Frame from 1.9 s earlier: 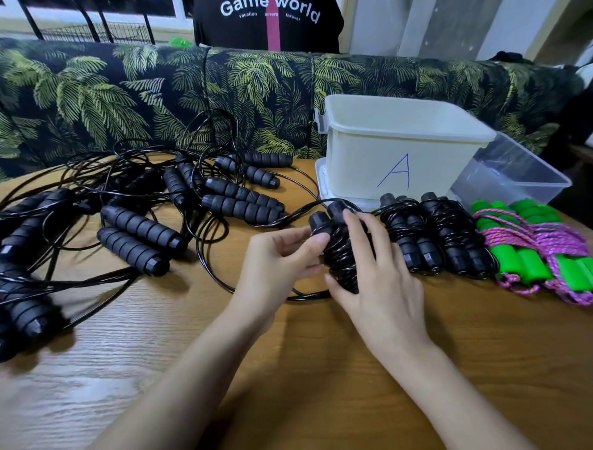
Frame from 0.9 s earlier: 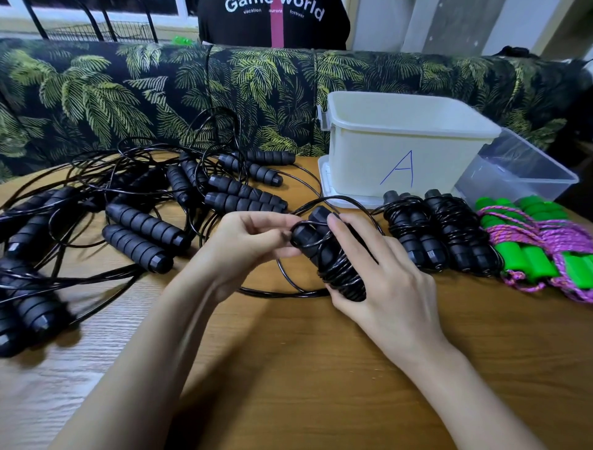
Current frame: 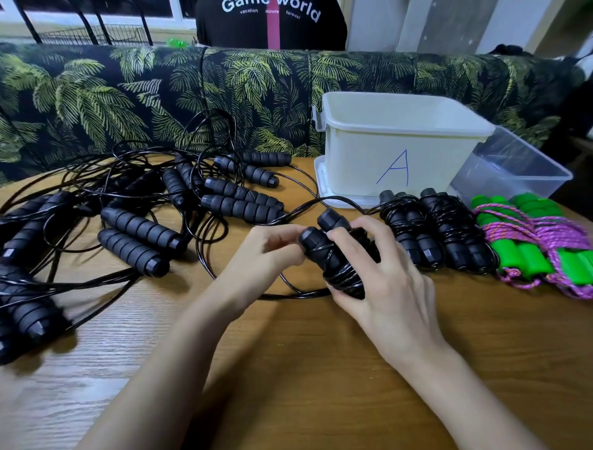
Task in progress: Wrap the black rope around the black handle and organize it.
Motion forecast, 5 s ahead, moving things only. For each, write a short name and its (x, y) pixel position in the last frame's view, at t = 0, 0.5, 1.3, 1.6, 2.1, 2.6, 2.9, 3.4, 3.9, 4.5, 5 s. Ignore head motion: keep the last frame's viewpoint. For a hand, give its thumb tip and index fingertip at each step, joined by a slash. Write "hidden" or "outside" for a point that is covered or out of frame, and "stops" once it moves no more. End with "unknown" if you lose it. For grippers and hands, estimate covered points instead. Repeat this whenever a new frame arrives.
black jump rope with foam handles: (341, 255) (334, 250) (468, 190) (483, 186) (488, 195) stops
black jump rope with foam handles: (242, 200) (242, 200) (242, 200) (242, 200) (245, 201) (252, 198) (259, 291) (255, 322) (261, 347) (257, 370) (262, 355)
left hand: (302, 251)/(325, 245) (305, 218)/(327, 231) (303, 242)/(298, 230) (307, 243)/(299, 236) (258, 216)/(251, 177) (245, 216)/(244, 184) (252, 289)/(289, 263) (284, 363)/(233, 278) (248, 411)/(258, 333) (216, 421)/(239, 384) (232, 404)/(247, 364)
right hand: (332, 290)/(333, 232) (313, 281)/(331, 210) (443, 191)/(492, 154) (433, 209)/(467, 170) (286, 205)/(283, 178) (309, 214)/(308, 212) (329, 224)/(318, 198) (311, 295)/(280, 259) (332, 349)/(319, 324) (328, 347)/(325, 331) (358, 328)/(372, 326)

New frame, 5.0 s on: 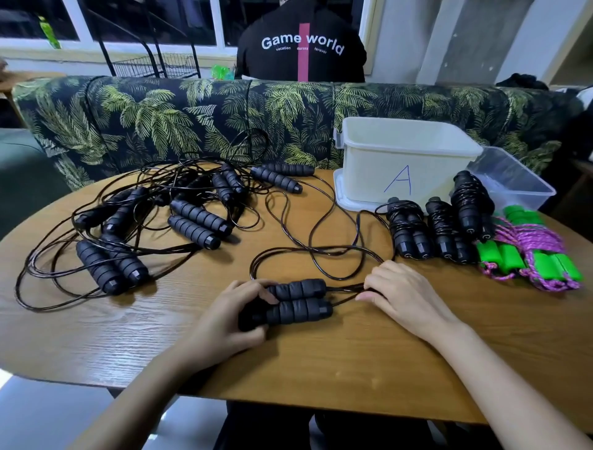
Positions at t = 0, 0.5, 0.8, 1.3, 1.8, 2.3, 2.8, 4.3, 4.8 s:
black jump rope with foam handles: (286, 303) (282, 312) (285, 319) (281, 307) (282, 306) (291, 302) (299, 310) (306, 276) (301, 282)
left hand: (265, 332)/(277, 305) (271, 246)/(262, 234) (258, 242)/(263, 239) (248, 211)/(250, 212) (244, 194)/(246, 191) (301, 333)/(283, 280) (293, 328)/(301, 289) (303, 294)/(296, 281) (308, 311)/(297, 272)
right hand: (357, 290)/(369, 297) (307, 222)/(304, 216) (261, 227)/(272, 224) (329, 217)/(325, 213) (294, 249)/(285, 230) (337, 297)/(332, 285) (358, 313)/(358, 296) (301, 338)/(316, 355) (286, 349)/(301, 360)

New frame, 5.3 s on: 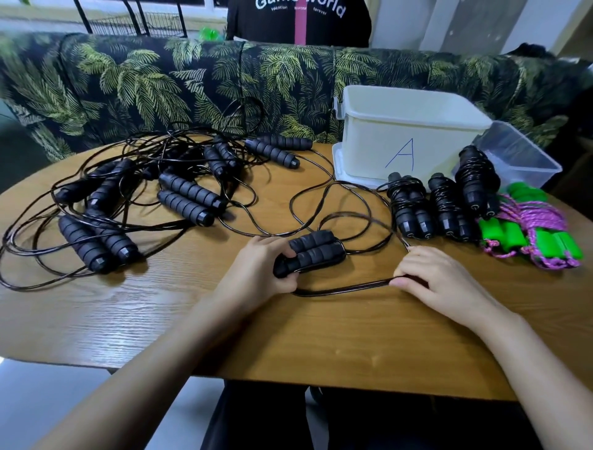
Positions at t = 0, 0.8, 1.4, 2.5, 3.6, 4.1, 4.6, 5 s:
black jump rope with foam handles: (306, 254) (303, 251) (311, 240) (311, 238) (281, 219) (297, 212) (289, 203) (288, 209)
left hand: (294, 278)/(291, 259) (299, 280)/(287, 229) (311, 263)/(291, 209) (331, 270)/(302, 211) (295, 261)/(258, 215) (333, 256)/(295, 183) (309, 228)/(282, 178) (302, 240)/(292, 178)
right hand: (386, 279)/(395, 287) (322, 199)/(331, 212) (324, 268)/(323, 293) (335, 283)/(335, 296) (319, 262)/(311, 266) (316, 272)/(320, 267) (340, 270)/(339, 259) (380, 242)/(390, 265)

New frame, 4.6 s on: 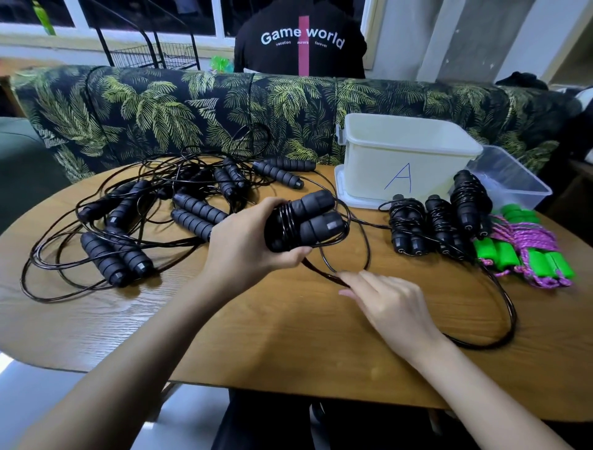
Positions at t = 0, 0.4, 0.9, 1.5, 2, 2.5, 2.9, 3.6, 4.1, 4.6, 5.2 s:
black jump rope with foam handles: (294, 224) (293, 229) (306, 246) (299, 224) (303, 231) (321, 219) (339, 202) (335, 201) (356, 205) (354, 207) (348, 196)
left hand: (312, 247)/(287, 202) (306, 259)/(297, 202) (308, 283)/(285, 238) (321, 258)/(289, 198) (320, 251)/(307, 241) (242, 179)/(290, 206) (338, 231)/(340, 233) (327, 205)/(329, 204) (330, 236)/(329, 249) (303, 189)/(300, 183) (331, 200)/(330, 179)
right hand: (341, 287)/(340, 276) (378, 261)/(387, 282) (325, 215)/(330, 239) (319, 265)/(317, 260) (315, 249)/(357, 221) (323, 236)/(321, 196) (352, 203)/(347, 199) (323, 224)/(337, 179) (347, 234)/(354, 184) (345, 230)/(360, 177) (336, 215)/(362, 170)

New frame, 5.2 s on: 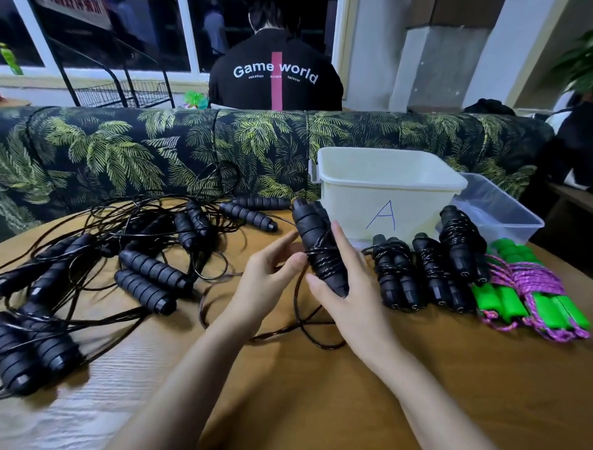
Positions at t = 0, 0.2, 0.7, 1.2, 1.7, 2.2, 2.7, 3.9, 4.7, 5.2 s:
black jump rope with foam handles: (322, 251) (317, 258) (314, 282) (310, 275) (313, 275) (320, 273) (311, 272) (308, 279) (311, 279) (301, 282)
left hand: (304, 255)/(301, 229) (308, 258)/(316, 244) (315, 276)/(302, 265) (290, 265)/(286, 256) (299, 276)/(292, 252) (301, 269)/(301, 247) (292, 265)/(307, 257) (310, 281)/(288, 259) (303, 272)/(296, 245) (309, 277)/(284, 251)
right hand: (309, 276)/(337, 220) (303, 289)/(326, 235) (301, 299)/(320, 256) (317, 280)/(323, 251) (326, 285)/(330, 253) (306, 300)/(326, 251) (305, 297)/(318, 252) (298, 307)/(328, 248) (298, 310)/(316, 255) (281, 320)/(319, 252)

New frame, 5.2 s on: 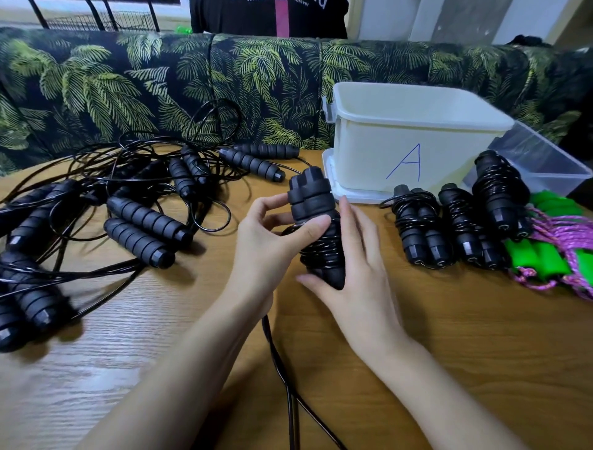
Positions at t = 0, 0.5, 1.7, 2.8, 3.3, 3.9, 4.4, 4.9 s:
black jump rope with foam handles: (320, 232) (335, 227) (348, 227) (328, 243) (331, 241) (326, 234) (349, 228) (336, 230)
left hand: (331, 225)/(299, 196) (313, 214)/(303, 184) (338, 231)/(331, 181) (329, 228)/(312, 190) (319, 215)/(310, 191) (321, 211)/(296, 188) (331, 229)/(323, 185) (321, 219)/(315, 186)
right hand: (294, 274)/(341, 197) (309, 258)/(364, 188) (323, 260)/(359, 185) (305, 268)/(340, 192) (312, 263)/(344, 183) (332, 242)/(341, 191) (320, 253)/(364, 186) (323, 249)/(342, 196)

